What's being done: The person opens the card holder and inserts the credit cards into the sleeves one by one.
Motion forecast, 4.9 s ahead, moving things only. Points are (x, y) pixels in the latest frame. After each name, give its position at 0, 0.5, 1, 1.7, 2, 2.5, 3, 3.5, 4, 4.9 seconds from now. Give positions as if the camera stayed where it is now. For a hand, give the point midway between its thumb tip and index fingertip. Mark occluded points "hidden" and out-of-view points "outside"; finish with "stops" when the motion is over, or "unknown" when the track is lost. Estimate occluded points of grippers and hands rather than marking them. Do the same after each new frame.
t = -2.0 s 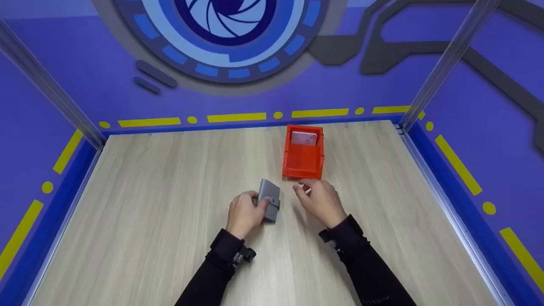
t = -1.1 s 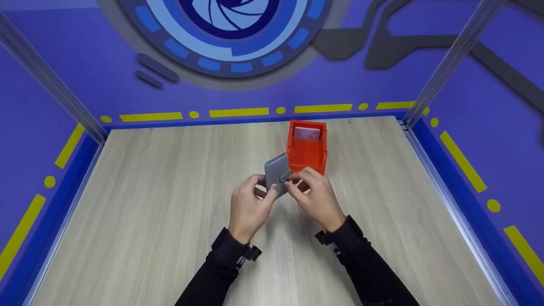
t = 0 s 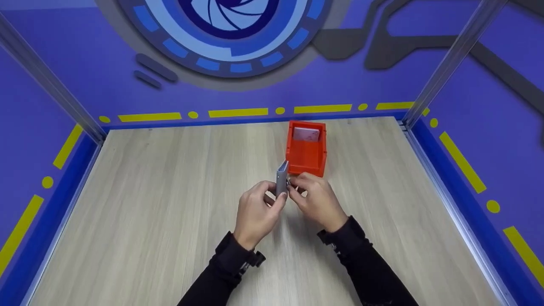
left hand: (286, 196) (284, 194) (274, 188) (275, 192) (275, 192) (276, 191) (277, 192) (278, 189) stops
right hand: (290, 188) (293, 187) (301, 180) (298, 178) (296, 180) (294, 184) (295, 188) (296, 186) (296, 188) (302, 183)

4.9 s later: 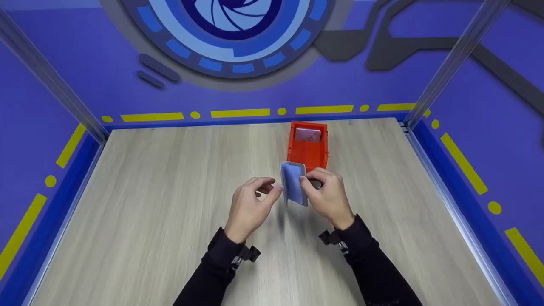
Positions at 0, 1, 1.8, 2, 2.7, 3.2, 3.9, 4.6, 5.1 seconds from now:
gray card holder: (293, 184) (285, 187) (279, 206) stops
left hand: (282, 187) (274, 190) (260, 208) stops
right hand: (303, 183) (305, 185) (304, 201) (305, 203) (295, 193) (299, 197) (299, 197) (297, 199) (293, 195)

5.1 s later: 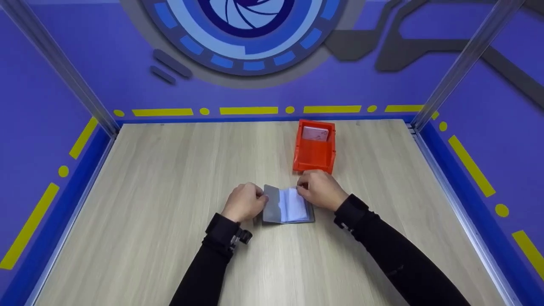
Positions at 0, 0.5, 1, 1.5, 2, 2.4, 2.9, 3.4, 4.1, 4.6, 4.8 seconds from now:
right hand: (300, 191) (292, 188) (279, 190) (291, 191) (305, 197) (311, 184) (328, 145) (330, 130) stops

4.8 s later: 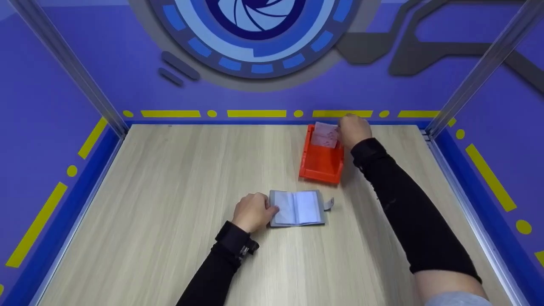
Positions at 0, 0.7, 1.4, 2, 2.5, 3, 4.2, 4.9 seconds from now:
pale pink credit card: (326, 135) (315, 141) (302, 201) (298, 205) (294, 206) (290, 207) (284, 208) (284, 208)
right hand: (341, 133) (327, 156) (320, 213) (316, 218) (312, 219) (308, 220) (303, 215) (313, 202)

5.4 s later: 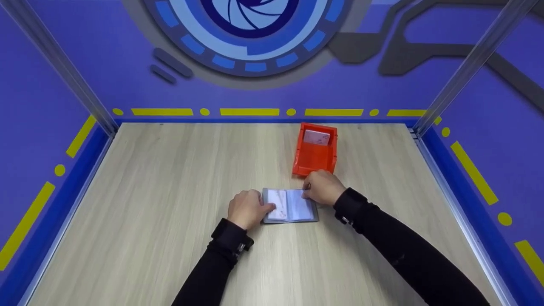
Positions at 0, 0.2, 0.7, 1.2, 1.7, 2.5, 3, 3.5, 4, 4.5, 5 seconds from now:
right hand: (305, 199) (306, 199) (308, 198) (298, 191) (290, 191) (283, 197) (305, 175) (333, 147) (333, 136) stops

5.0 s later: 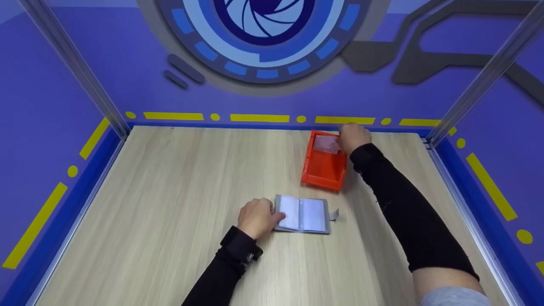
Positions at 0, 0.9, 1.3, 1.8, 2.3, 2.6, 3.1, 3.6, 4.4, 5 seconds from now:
pale pink credit card: (327, 144) (326, 131) (314, 177) (309, 209) (303, 208) (298, 211) (293, 211) (289, 211) stops
right hand: (342, 142) (339, 142) (331, 191) (327, 221) (321, 223) (318, 226) (310, 226) (302, 228) (318, 208) (316, 208)

